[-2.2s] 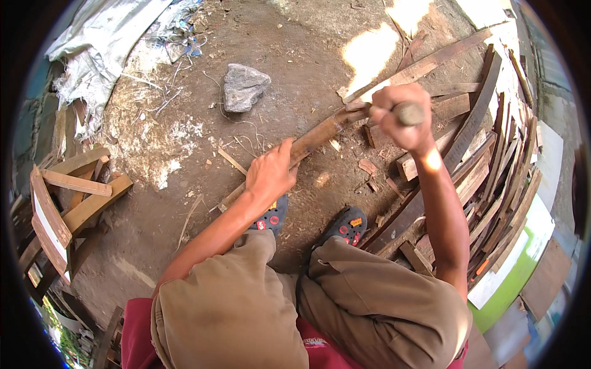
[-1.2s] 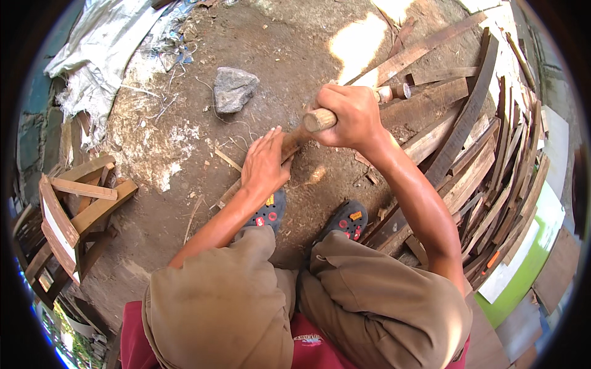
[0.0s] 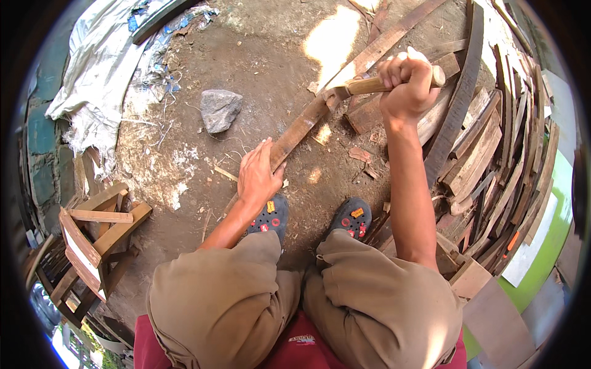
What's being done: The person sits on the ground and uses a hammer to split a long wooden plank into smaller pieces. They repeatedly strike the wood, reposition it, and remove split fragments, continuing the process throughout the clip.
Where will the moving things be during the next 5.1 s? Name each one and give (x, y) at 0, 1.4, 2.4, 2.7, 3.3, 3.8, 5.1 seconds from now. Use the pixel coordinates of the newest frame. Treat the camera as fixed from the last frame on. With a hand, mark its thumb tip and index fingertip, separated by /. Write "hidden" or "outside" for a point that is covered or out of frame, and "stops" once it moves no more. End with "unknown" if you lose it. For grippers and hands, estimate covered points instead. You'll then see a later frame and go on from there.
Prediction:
claw hammer with wooden handle: (371, 85) (324, 141) (364, 157) (379, 116) (386, 114) (376, 135) (373, 115)
right hand: (402, 59)/(400, 86) (342, 143)/(337, 154) (360, 162)/(350, 164) (380, 119)/(363, 122) (379, 121)/(365, 128) (376, 141)/(366, 148) (385, 122)/(391, 118)

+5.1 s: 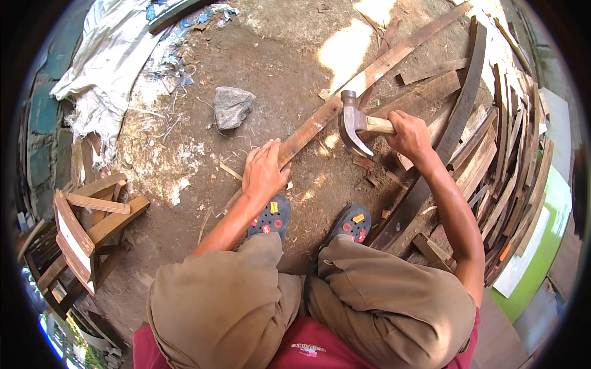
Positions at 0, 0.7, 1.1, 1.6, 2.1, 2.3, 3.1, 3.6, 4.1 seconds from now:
claw hammer with wooden handle: (377, 125) (373, 134) (370, 152) (325, 156) (372, 97) (363, 97) (364, 96) (363, 104) (362, 102)
long wooden plank: (334, 105) (333, 107) (336, 107) (338, 106) (330, 112) (323, 115) (324, 115) (323, 117) (327, 112)
right hand: (387, 132)/(393, 128) (380, 146)/(387, 143) (366, 181)/(362, 164) (330, 165)/(328, 146) (360, 82)/(358, 102) (355, 82)/(354, 98) (361, 83)/(357, 103) (380, 83)/(364, 101) (409, 50)/(372, 79)

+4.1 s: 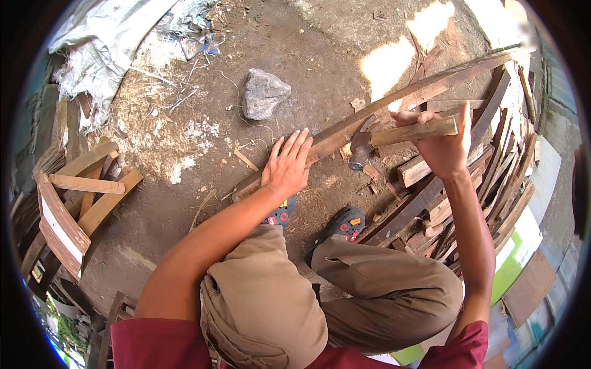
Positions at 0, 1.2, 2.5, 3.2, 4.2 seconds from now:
claw hammer with wooden handle: (399, 135) (386, 154) (341, 187) (344, 162) (324, 178)
long wooden plank: (356, 124) (368, 122) (366, 121) (384, 111) (384, 111)
left hand: (306, 168)/(306, 136) (302, 165)/(300, 146) (297, 163)/(295, 141) (293, 109)/(278, 92) (299, 109)/(277, 77)
right hand: (455, 105)/(417, 120) (394, 153)/(400, 165) (337, 204)/(342, 211) (339, 190)/(353, 180) (326, 204)/(340, 194)

